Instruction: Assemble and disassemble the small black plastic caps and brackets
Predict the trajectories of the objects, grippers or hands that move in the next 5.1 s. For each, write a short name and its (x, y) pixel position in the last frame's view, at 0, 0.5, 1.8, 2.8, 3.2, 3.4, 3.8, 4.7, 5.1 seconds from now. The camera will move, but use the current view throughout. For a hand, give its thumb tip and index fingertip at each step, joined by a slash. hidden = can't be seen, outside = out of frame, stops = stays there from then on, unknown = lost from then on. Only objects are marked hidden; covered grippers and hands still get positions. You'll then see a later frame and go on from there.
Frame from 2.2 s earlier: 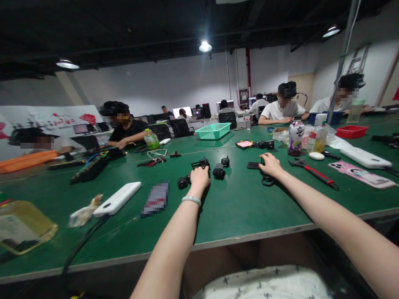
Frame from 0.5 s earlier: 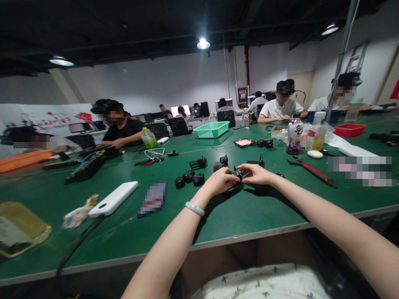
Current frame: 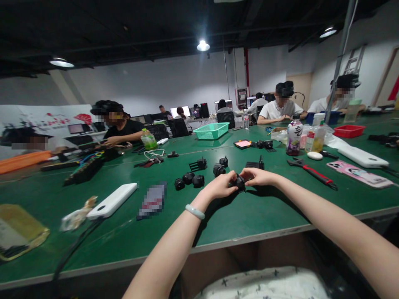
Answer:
black plastic threaded cap: (238, 182) (238, 183) (236, 178) (230, 179) (234, 180) (233, 179) stops
left hand: (239, 190)/(238, 181) (245, 193)/(243, 173) (241, 188)/(241, 171) (237, 190)/(234, 169) stops
right hand: (247, 186)/(242, 179) (244, 186)/(240, 179) (241, 183)/(238, 178) (240, 184)/(238, 185) (241, 183)/(235, 179) (241, 180)/(239, 181) (240, 182)/(234, 174) stops

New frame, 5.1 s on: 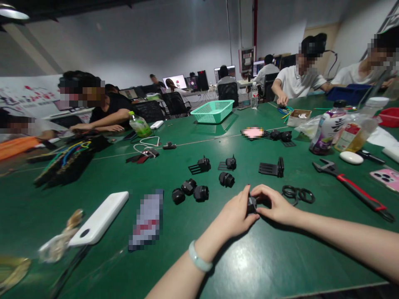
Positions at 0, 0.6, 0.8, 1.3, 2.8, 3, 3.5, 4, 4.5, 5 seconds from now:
black plastic threaded cap: (251, 205) (251, 206) (250, 205) (250, 203) (247, 203) (248, 204) (256, 206) (264, 207) (265, 207) (258, 202)
black slotted L-shaped bracket: (256, 203) (255, 203) (255, 202) (255, 202) (251, 201) (252, 202) (261, 203) (268, 205) (271, 206) (264, 201)
left hand: (258, 218)/(251, 187) (258, 219)/(253, 189) (258, 218)/(252, 188) (258, 217)/(252, 188) (253, 214)/(249, 185) (254, 215)/(250, 187) (266, 216)/(259, 189) (273, 219)/(264, 192) (275, 219)/(269, 193) (272, 214)/(264, 189)
right hand: (258, 211)/(253, 199) (258, 207)/(253, 196) (258, 207)/(252, 196) (263, 211)/(258, 206) (256, 207)/(246, 194) (257, 208)/(248, 195) (266, 209)/(258, 198) (271, 212)/(265, 197) (275, 210)/(267, 197) (272, 206)/(266, 195)

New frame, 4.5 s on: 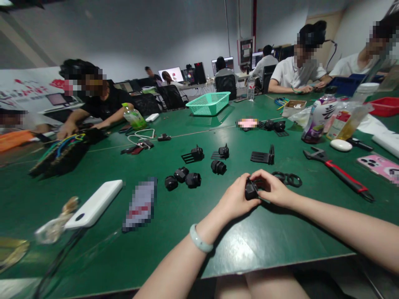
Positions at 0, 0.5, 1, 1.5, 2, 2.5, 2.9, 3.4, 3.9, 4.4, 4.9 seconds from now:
black plastic threaded cap: (250, 190) (243, 186) (246, 186) (245, 187) (244, 187) (247, 186) (250, 187) (250, 187) (247, 184) stops
black slotted L-shaped bracket: (256, 189) (249, 184) (251, 184) (250, 185) (249, 185) (253, 184) (254, 185) (255, 186) (250, 183) stops
left hand: (259, 201)/(255, 177) (256, 196)/(251, 174) (255, 197)/(252, 176) (250, 196)/(248, 177) (250, 197)/(246, 176) (253, 196)/(250, 178) (255, 198)/(253, 177) (254, 200)/(253, 174) (253, 195)/(249, 173) stops
right hand: (260, 193)/(253, 181) (256, 189)/(251, 179) (255, 189)/(250, 179) (255, 190)/(249, 182) (256, 192)/(247, 183) (257, 191)/(250, 182) (259, 186)/(256, 182) (260, 179)/(260, 184) (259, 190)/(255, 187) (261, 187)/(264, 195) (255, 187)/(250, 179)

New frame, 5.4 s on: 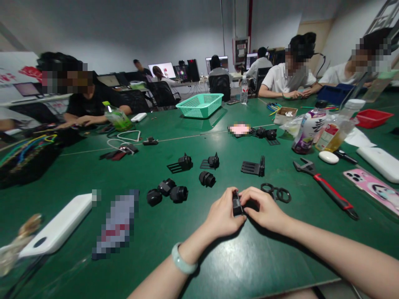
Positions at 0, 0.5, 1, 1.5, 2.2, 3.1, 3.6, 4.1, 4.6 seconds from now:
black slotted L-shaped bracket: (241, 203) (240, 202) (239, 200) (237, 198) (250, 202) (250, 168) (252, 166) stops
black plastic threaded cap: (213, 162) (213, 162) (213, 162) (213, 162) (213, 162) (213, 162) (213, 162) (216, 160) (233, 162)
left hand: (243, 217)/(240, 193) (243, 214)/(239, 193) (242, 214)/(238, 191) (241, 211)/(235, 186) (235, 208)/(237, 196) (201, 194)/(196, 190) (201, 168)/(199, 158) (216, 167)/(220, 152) (236, 171)/(239, 156)
right hand: (247, 209)/(242, 206) (249, 209)/(252, 216) (247, 215)/(239, 206) (261, 193)/(260, 192) (248, 215)/(239, 192) (254, 174)/(255, 163) (258, 168)/(258, 159) (259, 170)/(258, 156) (260, 169)/(260, 160)

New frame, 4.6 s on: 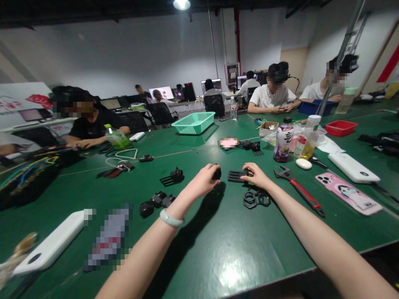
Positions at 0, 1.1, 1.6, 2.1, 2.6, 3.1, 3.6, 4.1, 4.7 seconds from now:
black plastic threaded cap: (216, 174) (217, 211) (219, 211) (219, 212) (217, 210) (218, 211) (218, 212) stops
left hand: (219, 182)/(222, 169) (224, 221)/(221, 198) (226, 223)/(221, 199) (226, 225)/(222, 201) (219, 223)/(218, 200) (219, 216)/(219, 210) (219, 219)/(219, 208) (224, 227)/(221, 203) (225, 225)/(221, 202)
right hand: (243, 179)/(243, 171) (224, 215)/(214, 201) (224, 216)/(217, 205) (226, 217)/(217, 205) (224, 216)/(220, 208) (223, 215)/(221, 211) (227, 217)/(219, 213) (225, 213)/(232, 226) (226, 216)/(228, 222)

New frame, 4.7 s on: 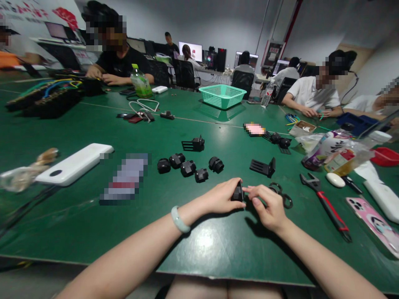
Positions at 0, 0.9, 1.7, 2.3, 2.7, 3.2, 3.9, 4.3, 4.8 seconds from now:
black plastic threaded cap: (238, 194) (238, 193) (238, 193) (238, 192) (228, 188) (220, 185) (210, 181) stops
black slotted L-shaped bracket: (242, 193) (242, 193) (245, 192) (250, 193) (263, 163) (262, 165) (264, 170) (267, 168) (267, 168)
black plastic lock nut: (244, 194) (245, 193) (239, 176) stops
black cap and bracket assembly: (196, 144) (196, 144) (196, 144) (196, 144) (196, 144) (196, 144) (198, 145) (213, 136) (238, 199)
left hand: (246, 208)/(245, 184) (245, 206)/(246, 184) (244, 205)/(245, 184) (242, 209)/(244, 184) (230, 194)/(229, 185) (220, 182)/(219, 178) (200, 154)/(199, 137) (215, 147)/(212, 137) (241, 210)/(236, 197)
right hand: (256, 201)/(255, 206) (260, 199)/(261, 208) (249, 193)/(246, 180) (245, 207)/(238, 181) (266, 174)/(267, 161) (267, 170)/(269, 158) (266, 172)/(267, 160) (266, 172)/(270, 158) (251, 207)/(247, 196)

